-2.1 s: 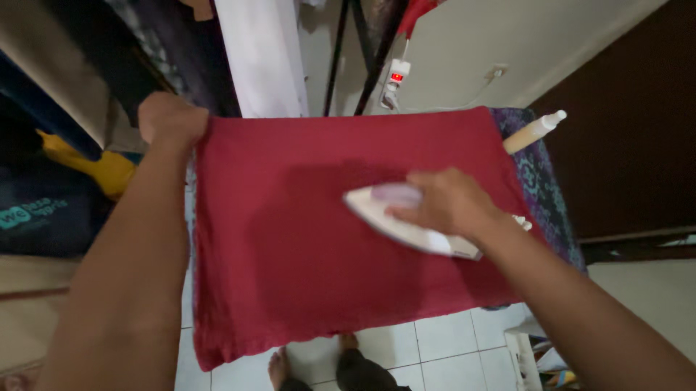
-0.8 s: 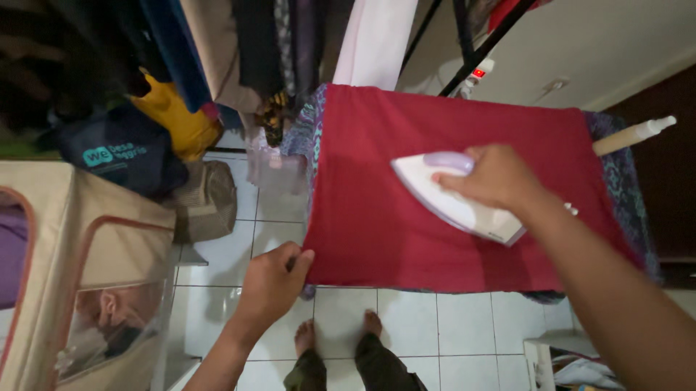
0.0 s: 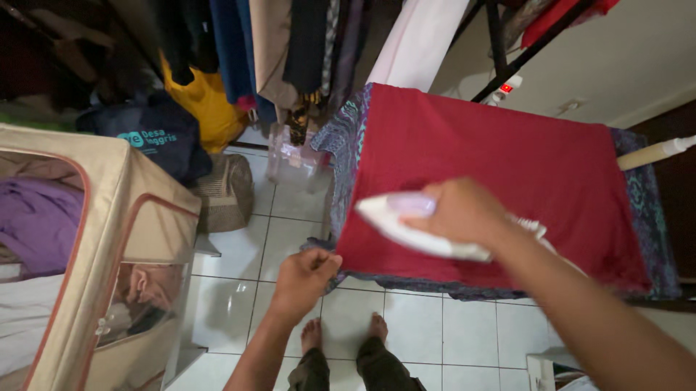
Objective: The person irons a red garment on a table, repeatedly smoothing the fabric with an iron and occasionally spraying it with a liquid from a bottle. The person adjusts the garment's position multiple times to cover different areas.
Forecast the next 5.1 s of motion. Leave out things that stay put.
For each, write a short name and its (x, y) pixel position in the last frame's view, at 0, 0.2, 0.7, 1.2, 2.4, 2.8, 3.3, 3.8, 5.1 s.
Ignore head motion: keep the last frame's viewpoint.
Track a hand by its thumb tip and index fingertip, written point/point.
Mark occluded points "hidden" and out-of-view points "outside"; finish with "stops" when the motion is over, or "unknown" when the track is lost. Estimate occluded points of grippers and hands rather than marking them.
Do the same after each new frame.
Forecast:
white and purple iron: (424, 226) (406, 247) (409, 205) (427, 168) (501, 252) (524, 262) (627, 335) outside (620, 248)
red garment: (484, 185) (484, 183) (479, 186) (480, 189) (477, 181) (471, 187) (471, 189) (469, 181) (536, 183)
left hand: (337, 258)/(336, 264) (335, 259)/(334, 266) (334, 260)/(332, 266) (334, 264)/(331, 270) (323, 255)/(326, 255) (314, 250)/(316, 251) (300, 226)/(294, 232) (650, 266)/(657, 265) (522, 194)/(515, 154)
right hand: (406, 224)/(423, 207) (389, 254)/(402, 235) (385, 197)/(408, 182) (401, 146)/(435, 138) (487, 259)/(475, 228) (500, 253)/(520, 242) (609, 329)/(620, 321) outside (619, 266)/(633, 256)

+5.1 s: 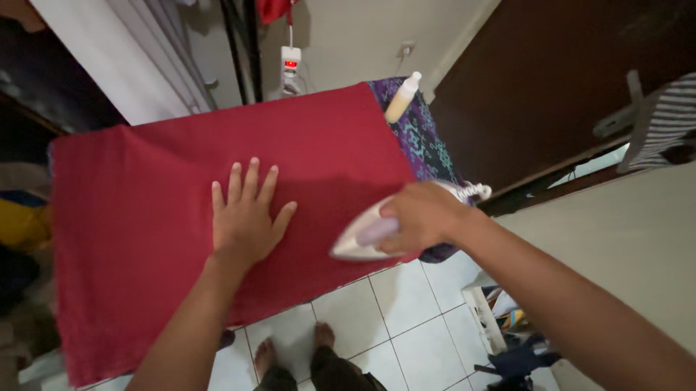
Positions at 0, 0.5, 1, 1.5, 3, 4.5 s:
white and purple iron: (386, 226) (392, 229) (427, 207) (379, 208) (154, 324) (531, 204)
red garment: (234, 223) (234, 223) (234, 223) (234, 223) (199, 244) (260, 228)
left hand: (292, 205)/(271, 167) (285, 208)/(263, 169) (247, 212)/(222, 171) (178, 218)/(141, 179) (87, 347)/(97, 344) (92, 306)/(86, 320)
right hand: (386, 247)/(403, 227) (389, 244)/(397, 220) (415, 201)/(436, 188) (365, 185)/(399, 189) (171, 324)/(196, 286) (513, 195)/(538, 189)

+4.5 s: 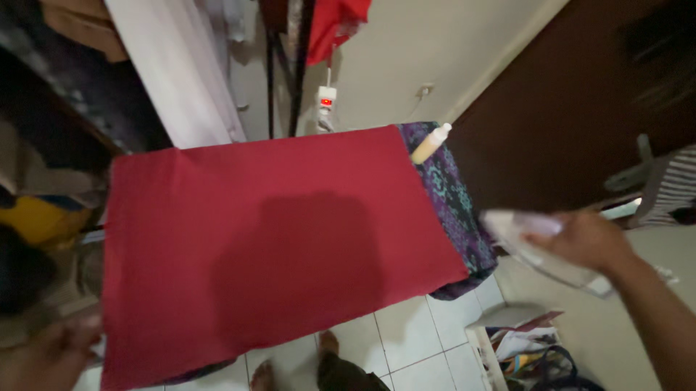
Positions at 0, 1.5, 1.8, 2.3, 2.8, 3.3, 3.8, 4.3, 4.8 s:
white and purple iron: (544, 248) (520, 211) (520, 211) (520, 211) (520, 211) (520, 211) (493, 218) (461, 241) (134, 332)
red garment: (277, 250) (281, 241) (275, 235) (261, 218) (263, 209) (269, 219) (256, 217) (224, 234) (197, 247)
left hand: (107, 315)/(96, 328) (102, 195)/(98, 214) (115, 173)/(104, 188) (79, 147)/(78, 150) (117, 154)/(111, 152) (135, 345)/(111, 323) (85, 344)/(87, 328) (92, 348)/(92, 333) (98, 345)/(100, 340)
right hand: (525, 237)/(549, 233) (408, 254)/(409, 251) (386, 144)/(391, 139) (395, 109)/(405, 105) (367, 144)/(370, 135) (417, 283)/(416, 257) (501, 241)/(516, 227) (497, 239)/(496, 226) (224, 299)/(232, 269)

